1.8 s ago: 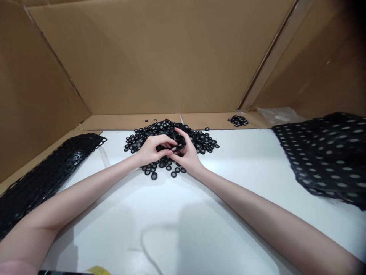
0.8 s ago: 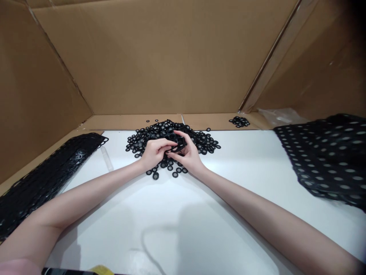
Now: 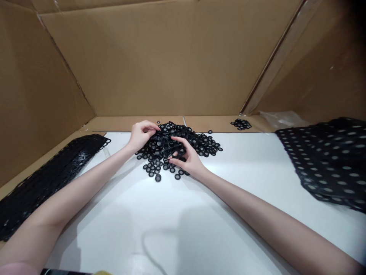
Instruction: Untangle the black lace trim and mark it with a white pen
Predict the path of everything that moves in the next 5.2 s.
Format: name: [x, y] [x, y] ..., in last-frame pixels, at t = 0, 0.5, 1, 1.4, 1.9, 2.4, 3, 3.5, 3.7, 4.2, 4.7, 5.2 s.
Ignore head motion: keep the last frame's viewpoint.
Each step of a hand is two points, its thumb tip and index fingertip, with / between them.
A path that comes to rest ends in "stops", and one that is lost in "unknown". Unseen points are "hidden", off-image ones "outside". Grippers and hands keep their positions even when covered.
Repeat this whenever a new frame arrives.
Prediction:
black lace-like sheet with open holes: [166, 141] [178, 144] [176, 145] [178, 145] [177, 146] [173, 148] [176, 144] stops
left hand: [154, 130]/[158, 130] [174, 149]/[180, 148] [166, 145]/[171, 147] [173, 150]/[178, 146] [175, 153]/[176, 153] [170, 146]/[170, 153] [173, 143]/[175, 147] [176, 152]/[178, 147] [173, 149]/[179, 148] [170, 149]/[180, 146] [172, 150]/[180, 143] [173, 151]/[180, 145]
right hand: [169, 160]/[171, 139] [172, 156]/[177, 132] [177, 150]/[180, 137] [174, 152]/[177, 138] [173, 156]/[172, 140] [173, 155]/[168, 139] [171, 156]/[175, 139] [174, 155]/[176, 136] [175, 156]/[176, 136] [176, 156]/[174, 142] stops

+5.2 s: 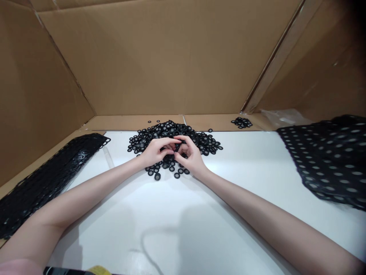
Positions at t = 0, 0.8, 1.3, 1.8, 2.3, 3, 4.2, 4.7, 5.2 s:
black lace-like sheet with open holes: [178, 145] [177, 147] [177, 144] [176, 145] [172, 144] [166, 141] [173, 133] [174, 76] [67, 121]
left hand: [173, 150]/[180, 144] [172, 150]/[184, 145] [172, 149]/[178, 143] [173, 146]/[175, 146] [168, 146]/[170, 146] [151, 132]/[152, 134] [165, 114]/[165, 123] [156, 23]/[157, 45] [34, 43]/[46, 60]
right hand: [176, 155]/[175, 139] [177, 156]/[173, 139] [177, 154]/[176, 134] [177, 155]/[174, 135] [177, 156]/[171, 135] [180, 155]/[171, 141] [184, 149]/[182, 133] [174, 163]/[166, 154] [174, 159]/[166, 156]

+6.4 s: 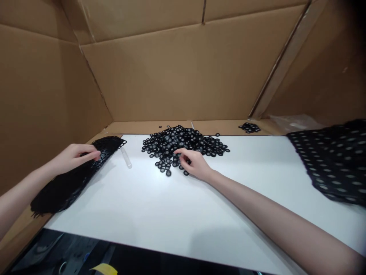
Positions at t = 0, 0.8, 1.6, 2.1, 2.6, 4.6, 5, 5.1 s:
black lace-like sheet with grey dots: hidden outside outside outside outside [151, 190] stops
white pen: [126, 157] [126, 157] [126, 157] [126, 157] [126, 157] hidden [127, 154] [135, 149]
left hand: [103, 155]/[97, 162] [181, 161]/[190, 147] [177, 155]/[186, 147] [177, 154]/[185, 145] [177, 146]/[184, 135] unknown
right hand: [182, 160]/[175, 156] [183, 156]/[184, 149] [342, 145]/[364, 129] outside outside [199, 185]/[192, 175] [197, 181]/[196, 176] [197, 179]/[197, 176]

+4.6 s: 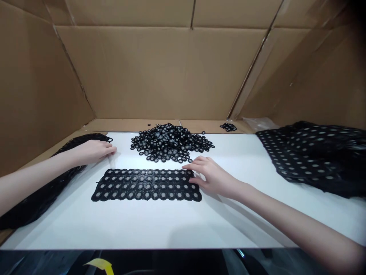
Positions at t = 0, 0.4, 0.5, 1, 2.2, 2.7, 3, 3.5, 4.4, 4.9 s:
black lace-like sheet with grey dots: [147, 185] [149, 185] [150, 183] [161, 183] stops
white pen: hidden [116, 151] [126, 145] [174, 155] [169, 165] [170, 166] [171, 165] [171, 164] [168, 167] [170, 171]
right hand: [190, 179]/[183, 170] [188, 175]/[187, 170] [188, 174]/[188, 170] [189, 171]/[191, 169] [190, 171]/[195, 171] [190, 171]/[195, 171] [190, 171]/[195, 172] [190, 171]/[194, 172] [191, 179]/[195, 170] [191, 180]/[195, 172]

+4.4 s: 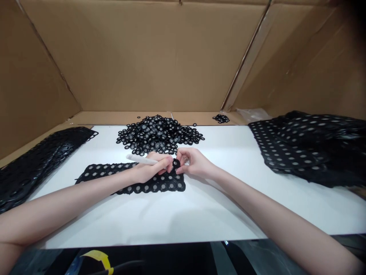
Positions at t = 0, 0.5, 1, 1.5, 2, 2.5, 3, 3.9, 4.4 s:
black lace-like sheet with grey dots: [132, 178] [132, 177] [132, 177] [132, 176] [132, 176] [132, 175] [133, 175] [133, 175] [140, 178]
white pen: [149, 161] [151, 165] [153, 167] [147, 169] [151, 171] [154, 176] [148, 178] [152, 172] [146, 150]
left hand: [172, 158]/[167, 173] [174, 161]/[166, 175] [174, 163]/[166, 177] [174, 165]/[166, 182] [177, 167]/[166, 184] [178, 172]/[168, 187] [178, 175]/[166, 192] [180, 176]/[164, 191] [170, 148]/[163, 164]
right hand: [176, 173]/[180, 164] [176, 173]/[180, 166] [177, 176]/[179, 164] [180, 178]/[178, 162] [183, 179]/[180, 164] [181, 180]/[183, 166] [181, 190]/[181, 167] [182, 190]/[179, 170] [175, 162]/[176, 159]

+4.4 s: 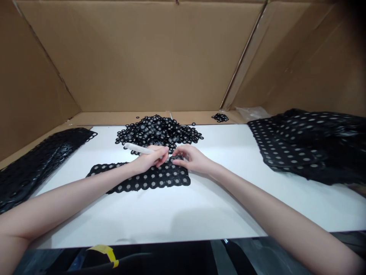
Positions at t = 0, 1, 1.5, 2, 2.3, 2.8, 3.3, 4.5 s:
white pen: [145, 150] [152, 158] [147, 160] [151, 162] [153, 166] [146, 167] [149, 172] [150, 178]
left hand: [169, 148]/[162, 164] [172, 155]/[162, 168] [171, 157]/[162, 172] [172, 158]/[162, 174] [173, 163]/[163, 176] [171, 163]/[161, 180] [174, 166]/[164, 184] [174, 170]/[167, 185]
right hand: [174, 162]/[175, 159] [174, 163]/[175, 160] [175, 167]/[177, 163] [176, 167]/[175, 163] [176, 167]/[174, 163] [178, 176]/[177, 162] [179, 177]/[177, 162] [180, 185]/[174, 164]

